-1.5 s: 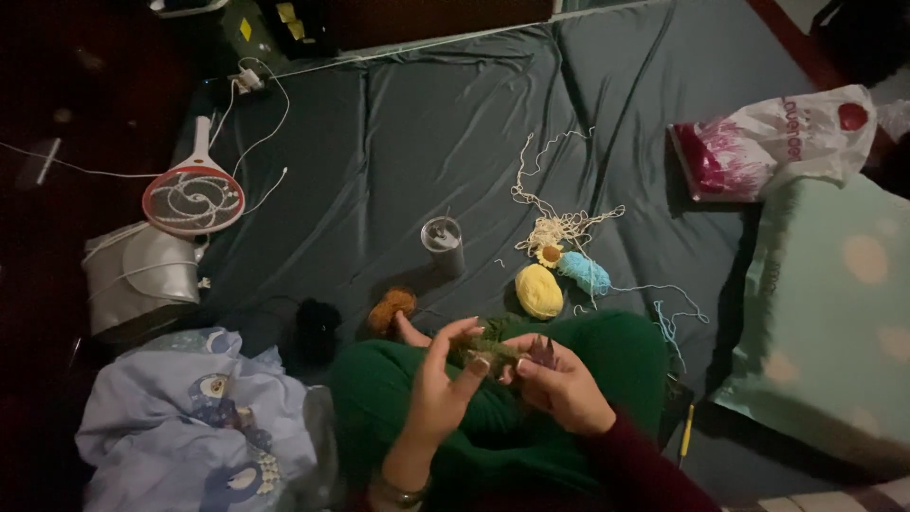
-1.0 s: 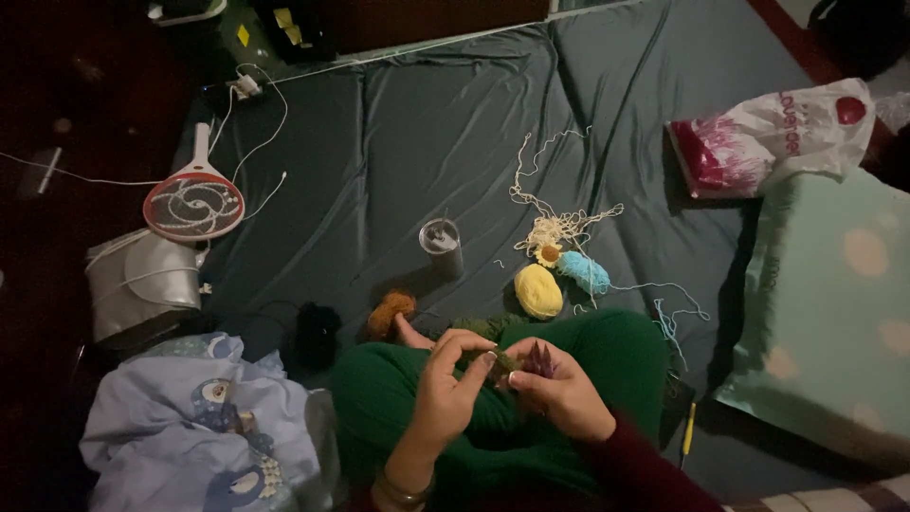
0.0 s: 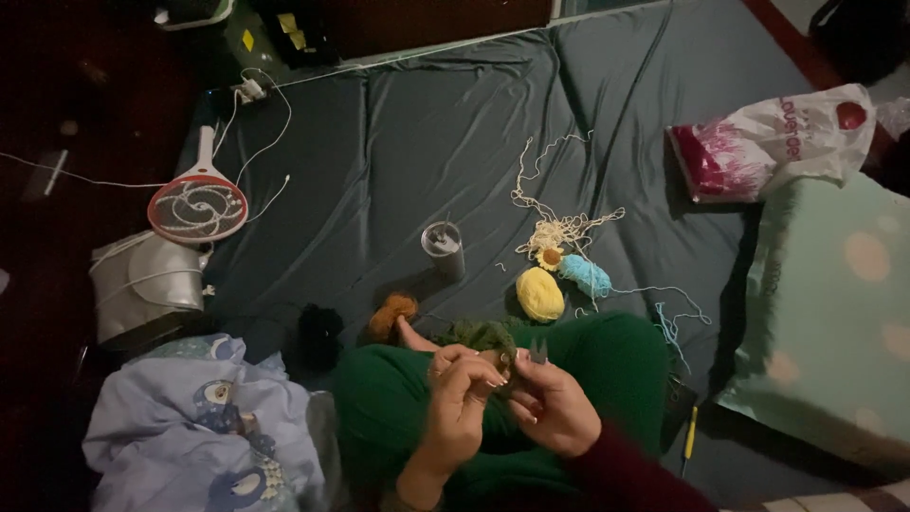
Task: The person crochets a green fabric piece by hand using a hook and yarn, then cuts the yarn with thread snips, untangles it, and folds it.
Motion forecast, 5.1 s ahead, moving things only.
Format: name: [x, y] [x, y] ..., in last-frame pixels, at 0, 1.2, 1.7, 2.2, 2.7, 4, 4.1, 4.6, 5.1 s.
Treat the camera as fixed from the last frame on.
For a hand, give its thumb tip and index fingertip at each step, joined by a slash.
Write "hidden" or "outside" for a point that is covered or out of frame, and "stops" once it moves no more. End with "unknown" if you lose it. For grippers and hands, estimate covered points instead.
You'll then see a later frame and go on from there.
green crocheted band: [503, 366] [510, 362] [534, 346] [483, 341] [456, 314] [488, 312] [489, 310] [471, 310] [471, 309]
purple thread snips: [537, 354] [552, 358] [589, 340] [529, 320] [500, 285] [520, 301] [517, 302] [500, 317] [501, 313]
left hand: [489, 376]/[499, 385] [488, 354]/[485, 349] [512, 348]/[507, 337] [459, 333]/[458, 313] [439, 319]/[434, 289] [478, 322]/[477, 313] [480, 324]/[481, 312] [468, 317]/[471, 316] [469, 316]/[473, 317]
right hand: [516, 357]/[521, 367] [533, 357]/[512, 361] [566, 338]/[552, 331] [514, 315]/[492, 315] [481, 294]/[484, 302] [500, 314]/[486, 303] [498, 314]/[483, 301] [480, 333]/[464, 298] [478, 329]/[483, 323]

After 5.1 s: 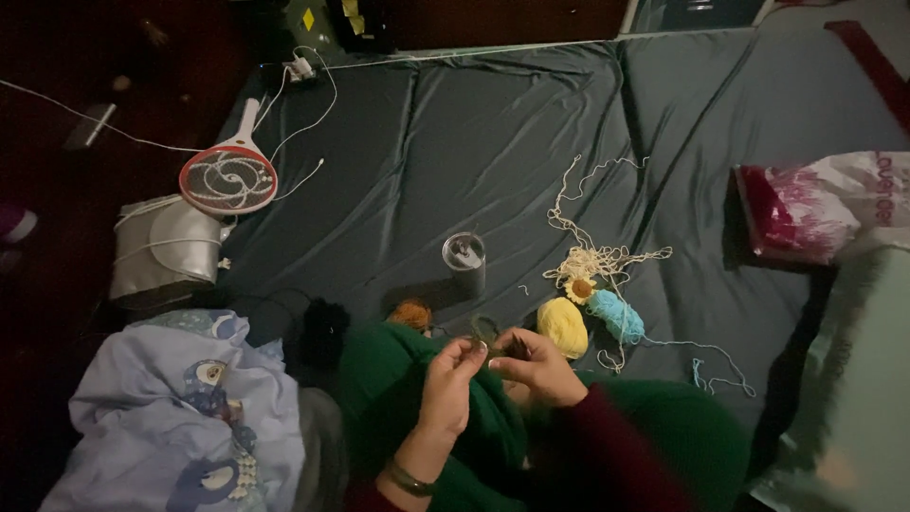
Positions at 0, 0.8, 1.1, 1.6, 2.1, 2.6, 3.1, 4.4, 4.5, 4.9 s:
purple thread snips: [518, 350] [529, 346] [526, 343] [523, 345] [524, 344] [524, 347] [524, 340] [533, 337] [525, 344] hidden
left hand: [482, 346]/[486, 348] [480, 348]/[482, 351] [490, 347]/[495, 340] [480, 346]/[484, 341] [480, 343]/[486, 346] [487, 349]/[477, 372] [492, 358]/[480, 373] [467, 342]/[475, 345] [468, 340]/[476, 340] [474, 338]/[481, 340]
right hand: [490, 363]/[496, 357] [503, 355]/[499, 352] [499, 351]/[499, 348] [497, 353]/[495, 349] [498, 352]/[498, 350] [501, 349]/[492, 346] [505, 342]/[507, 351] [507, 343]/[499, 332] [499, 351]/[495, 330] [485, 367]/[491, 360]

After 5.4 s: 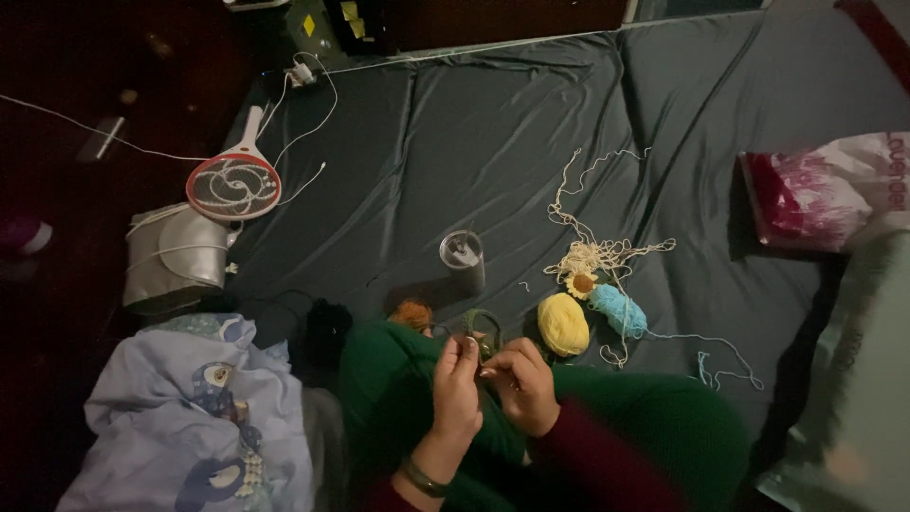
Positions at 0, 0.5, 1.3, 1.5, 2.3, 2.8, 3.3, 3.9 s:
green crocheted band: [482, 330] [480, 328] [482, 327] [483, 327] [482, 326] [458, 325] [442, 330] [452, 327]
purple thread snips: hidden hidden [521, 344] [523, 345] [517, 351] [667, 316] hidden hidden
left hand: [470, 340]/[482, 337] [468, 339]/[480, 338] [486, 348]/[491, 348] [492, 348]/[497, 339] [481, 343]/[483, 339] [446, 339]/[451, 335] [430, 331]/[434, 318] [439, 325]/[448, 325]
right hand: [486, 366]/[486, 368] [488, 373]/[484, 376] [504, 341]/[493, 339] [503, 344]/[499, 349] [507, 341]/[504, 348] [683, 282]/[678, 287] [775, 440]/[784, 435] [728, 422]/[739, 417]

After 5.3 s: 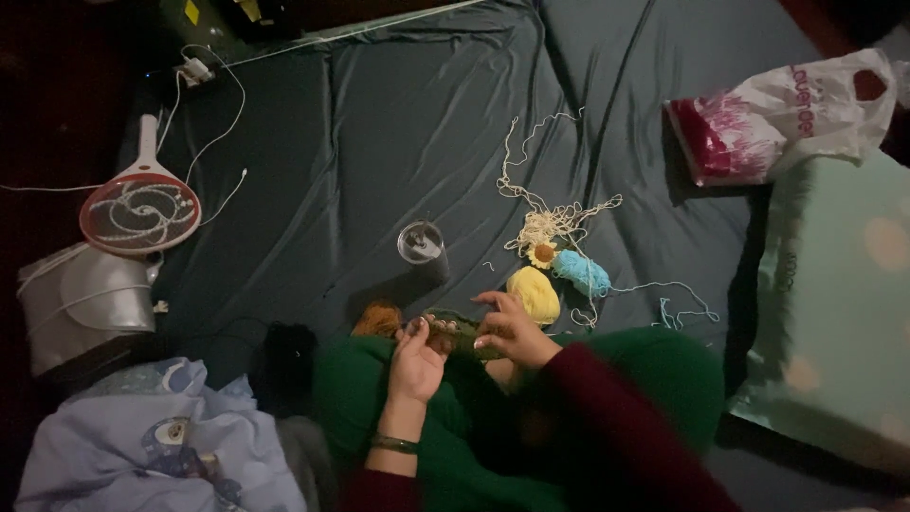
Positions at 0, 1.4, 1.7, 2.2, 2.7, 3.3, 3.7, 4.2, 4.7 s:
green crocheted band: [446, 330] [475, 343] [475, 335] [476, 336] [464, 335] [459, 342] [457, 344] [455, 347] [448, 335]
left hand: [425, 317]/[428, 316] [462, 340]/[463, 340] [467, 343]/[463, 343] [459, 342]/[464, 326] [439, 332]/[442, 309] [452, 330]/[468, 333] [441, 330]/[462, 313] [432, 321]/[461, 319] [423, 328]/[452, 320]
right hand: [472, 346]/[480, 337] [485, 330]/[488, 320] [487, 314]/[488, 305] [492, 314]/[482, 302] [486, 330]/[476, 293] [487, 317]/[479, 294] [491, 313]/[490, 280] [471, 347]/[461, 310] [472, 329]/[473, 326]

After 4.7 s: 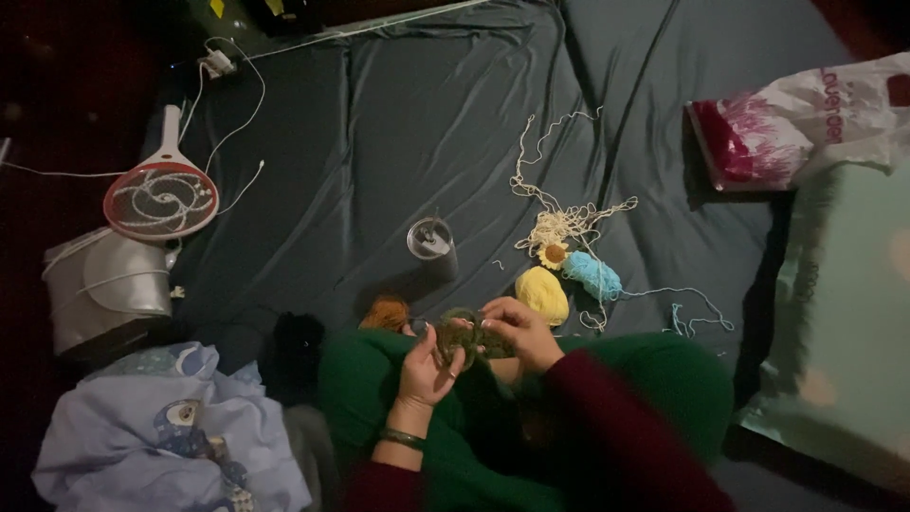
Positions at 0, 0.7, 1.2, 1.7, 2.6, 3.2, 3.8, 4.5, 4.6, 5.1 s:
green crocheted band: [458, 333] [449, 330] [454, 329] [456, 330] [458, 331] [458, 332] [463, 340] [482, 345] [481, 341] [447, 328]
left hand: [433, 324]/[463, 317] [427, 323]/[439, 317] [424, 321]/[447, 304] [429, 319]/[452, 305] [432, 318]/[454, 304] [432, 318]/[454, 302] [436, 326]/[462, 330] [468, 336]/[472, 340] [463, 328]/[471, 335] [417, 319]/[431, 321]
right hand: [483, 328]/[484, 325] [515, 311]/[513, 300] [500, 308]/[502, 291] [501, 306]/[505, 289] [503, 305]/[506, 291] [503, 306]/[506, 290] [492, 320]/[480, 312] [485, 338]/[484, 341] [490, 317]/[480, 324] [492, 306]/[483, 312]

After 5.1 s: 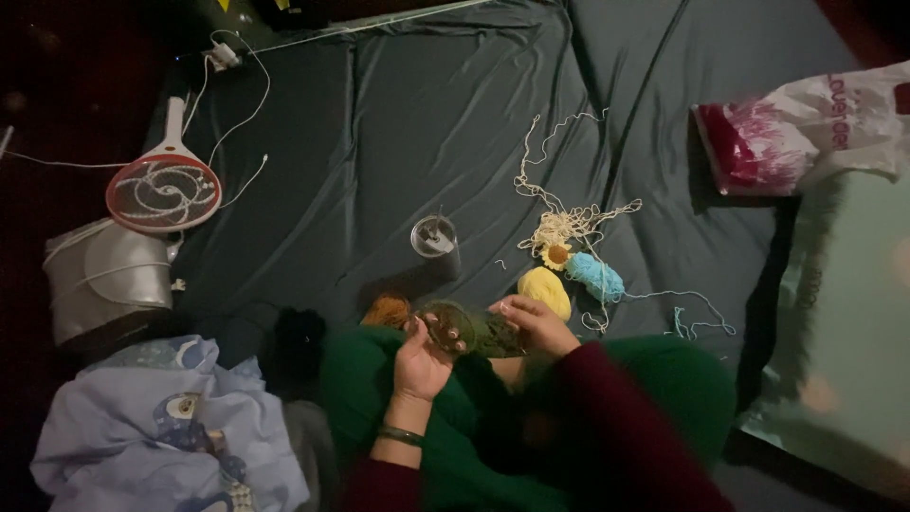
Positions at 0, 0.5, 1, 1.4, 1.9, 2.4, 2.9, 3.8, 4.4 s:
green crocheted band: [448, 327] [448, 328] [449, 328] [451, 328] [463, 332] [481, 334] [479, 335] [471, 344] [492, 303]
left hand: [419, 317]/[433, 319] [417, 318]/[434, 320] [419, 319]/[433, 323] [420, 319]/[422, 326] [438, 323]/[447, 328] [463, 336]/[467, 324] [447, 335]/[453, 324] [430, 353]/[424, 314] [443, 327]/[432, 288]
right hand: [494, 305]/[485, 312] [500, 311]/[499, 310] [499, 315]/[499, 312] [500, 319]/[495, 311] [493, 325]/[480, 326] [487, 331]/[491, 323] [504, 314]/[505, 307] [512, 350]/[508, 341] [518, 308]/[523, 323]

